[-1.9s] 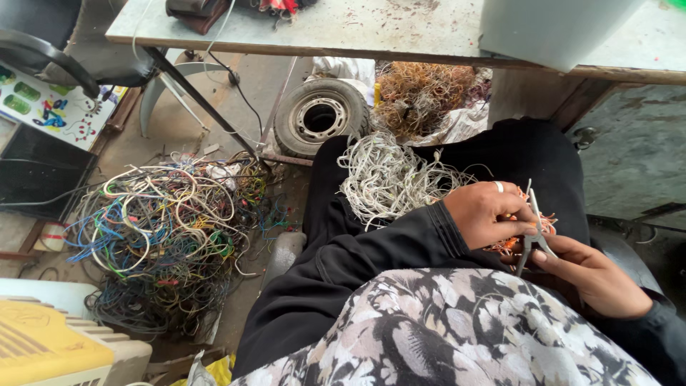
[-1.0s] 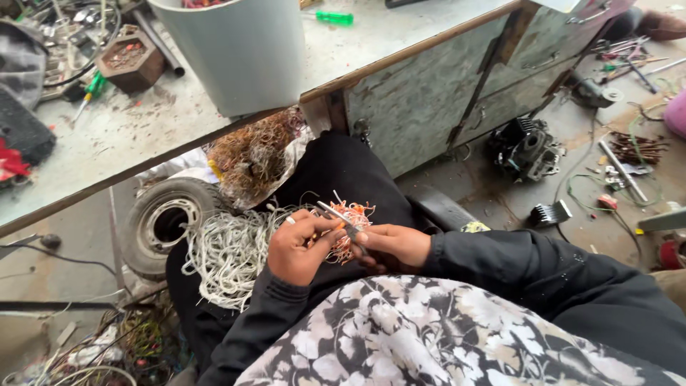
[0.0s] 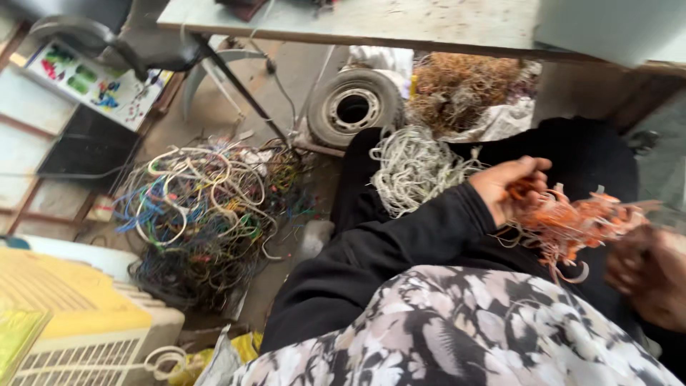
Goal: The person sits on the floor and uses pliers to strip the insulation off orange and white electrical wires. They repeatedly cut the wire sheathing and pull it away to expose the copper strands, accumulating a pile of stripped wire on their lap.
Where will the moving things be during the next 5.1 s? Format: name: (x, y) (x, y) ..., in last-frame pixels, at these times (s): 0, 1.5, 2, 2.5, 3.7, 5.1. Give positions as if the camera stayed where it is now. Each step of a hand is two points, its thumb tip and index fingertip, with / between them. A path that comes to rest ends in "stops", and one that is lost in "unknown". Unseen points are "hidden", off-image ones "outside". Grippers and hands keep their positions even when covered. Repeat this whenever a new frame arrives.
metal needle-nose pliers: hidden (671, 212) (666, 213) (669, 219) (574, 243) (579, 242)
tangled orange and white wire bundle: (573, 223) (569, 214) (571, 212) (562, 217) (585, 207) (581, 208)
left hand: (527, 159)/(545, 165) (523, 214)/(523, 198) (527, 206)/(532, 195) (546, 187)/(533, 187) (568, 231)/(577, 221) (570, 233)/(581, 221)
right hand: (643, 232)/(636, 251) (666, 230)/(622, 207) (667, 231)/(624, 206) (662, 237)/(627, 213) (593, 259)/(538, 243) (593, 264)/(547, 230)

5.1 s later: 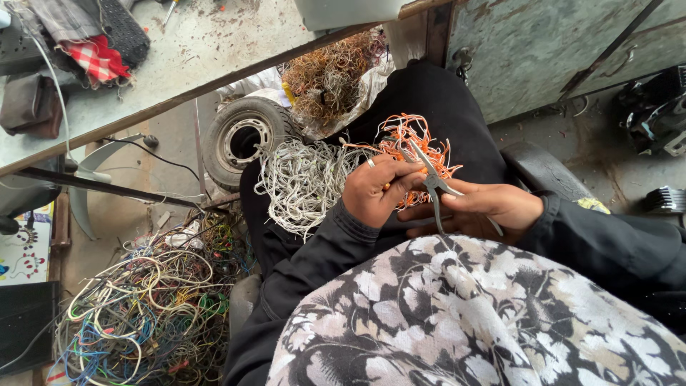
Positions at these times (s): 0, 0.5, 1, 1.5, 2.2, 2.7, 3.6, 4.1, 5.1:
metal needle-nose pliers: (432, 180) (433, 179) (434, 180) (431, 181) (432, 177) (448, 163) (477, 133) (475, 133) (462, 159)
tangled orange and white wire bundle: (413, 153) (413, 151) (408, 152) (402, 165) (402, 165) (402, 165) (415, 147) (413, 151) (429, 154)
left hand: (418, 179)/(419, 164) (418, 178)/(420, 164) (422, 184)/(421, 171) (391, 160)/(395, 153) outside unknown
right hand: (446, 194)/(409, 180) (447, 200)/(420, 190) (442, 197)/(419, 188) (432, 197)/(447, 216) (437, 193)/(433, 210) (453, 177)/(444, 197) (478, 142)/(459, 158) (479, 146)/(450, 137) (468, 175)/(438, 174)

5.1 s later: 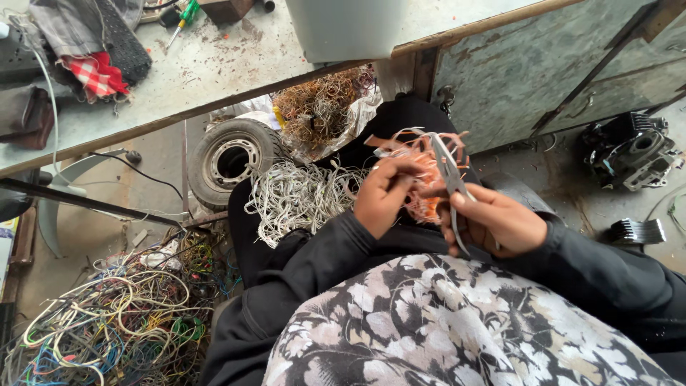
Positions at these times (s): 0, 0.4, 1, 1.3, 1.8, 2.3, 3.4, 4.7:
metal needle-nose pliers: (453, 180) (429, 188) (434, 182) (434, 181) (428, 192) (424, 201) (420, 198) (425, 200)
tangled orange and white wire bundle: (423, 174) (441, 172) (443, 169) (442, 169) (435, 167) (430, 169) (427, 168) (419, 171)
left hand: (410, 177)/(419, 172) (409, 188)/(414, 176) (406, 188)/(409, 177) (405, 188)/(409, 178) (395, 174)/(395, 162) stops
right hand: (459, 195)/(431, 193) (436, 201)/(416, 201) (438, 194)/(416, 193) (438, 194)/(415, 192) (433, 204)/(409, 201) (433, 214)/(409, 215) (436, 234)/(410, 211) (439, 221)/(425, 207)

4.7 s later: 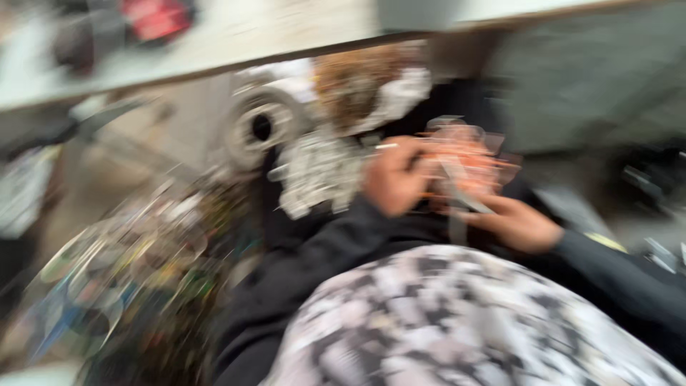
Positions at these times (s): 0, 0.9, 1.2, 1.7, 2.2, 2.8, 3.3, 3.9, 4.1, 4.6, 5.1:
metal needle-nose pliers: (457, 195) (453, 194) (450, 196) (452, 198) (446, 194) (452, 195) (482, 166) (487, 170) (483, 174) (463, 201) (460, 196)
tangled orange and white wire bundle: (463, 161) (456, 162) (464, 158) (471, 161) (475, 164) (480, 163) (466, 157) (468, 156) (470, 154) (474, 153) (478, 151)
left hand: (436, 158)/(434, 148) (422, 157)/(423, 147) (438, 172)/(445, 161) (446, 193)/(460, 185) (447, 192)/(451, 181) (451, 193)/(452, 180) (410, 170)/(413, 160) (436, 187)/(440, 180) (439, 193)/(443, 180) (430, 162)/(429, 154) (442, 184)/(452, 177)
right hand: (469, 218)/(455, 203) (464, 211)/(443, 204) (464, 213)/(444, 207) (462, 213)/(438, 202) (452, 215)/(433, 191) (445, 212)/(441, 217) (480, 184)/(460, 183) (488, 188)/(460, 169) (486, 191)/(458, 174) (472, 216)/(444, 211) (471, 210)/(441, 209)

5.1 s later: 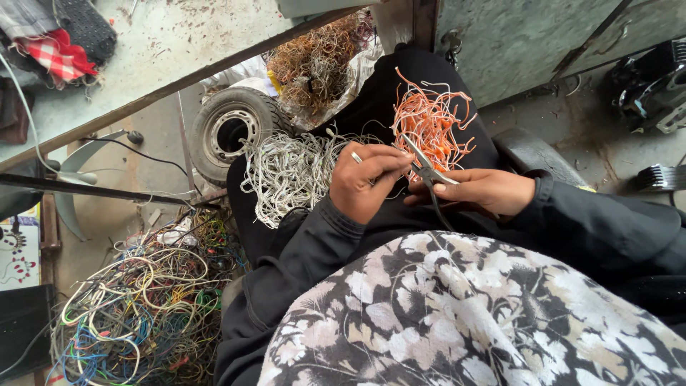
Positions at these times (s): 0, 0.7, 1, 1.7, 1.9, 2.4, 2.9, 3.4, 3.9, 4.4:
metal needle-nose pliers: (428, 173) (429, 174) (431, 168) (440, 152) (441, 151) (479, 128) (481, 122) (453, 149) (429, 175) (423, 180)
tangled orange and white wire bundle: (429, 125) (428, 128) (430, 126) (425, 132) (425, 129) (420, 139) (421, 138) (416, 140) (395, 149) (393, 147)
left hand: (401, 168)/(407, 159) (410, 178)/(417, 167) (412, 172)/(414, 160) (314, 126)/(319, 121) (346, 138)/(349, 129) (421, 164)/(420, 144) (426, 175)/(427, 159) (403, 154)/(409, 144) (387, 146)/(389, 133) (387, 151)/(389, 137)
right hand: (440, 186)/(413, 189) (438, 186)/(416, 185) (429, 187)/(435, 195) (441, 169)/(430, 180) (446, 167)/(417, 166) (487, 146)/(441, 136) (486, 140)/(444, 130) (465, 168)/(428, 167) (440, 190)/(410, 195) (448, 214)/(414, 194)

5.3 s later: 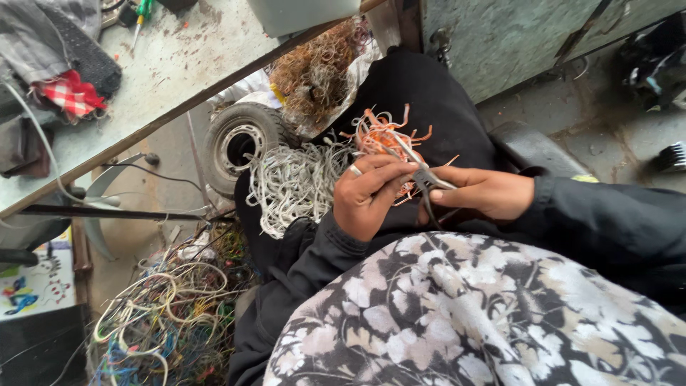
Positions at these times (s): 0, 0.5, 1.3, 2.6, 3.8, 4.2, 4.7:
metal needle-nose pliers: (423, 175) (420, 176) (422, 174) (431, 161) (445, 156) (444, 143) (449, 133)
tangled orange and white wire bundle: (384, 147) (387, 152) (392, 163) (385, 167) (419, 136) (404, 136) (402, 128)
left hand: (404, 178)/(410, 163) (408, 182)/(407, 167) outside (376, 188)/(372, 172) (395, 163)/(398, 141) (399, 180)/(402, 163) (407, 186)/(412, 171)
right hand: (434, 193)/(409, 184) (414, 198)/(424, 208) (422, 190)/(425, 202) (428, 178)/(445, 194) (441, 164)/(431, 173) (449, 156)/(417, 158) (452, 151)/(424, 148)

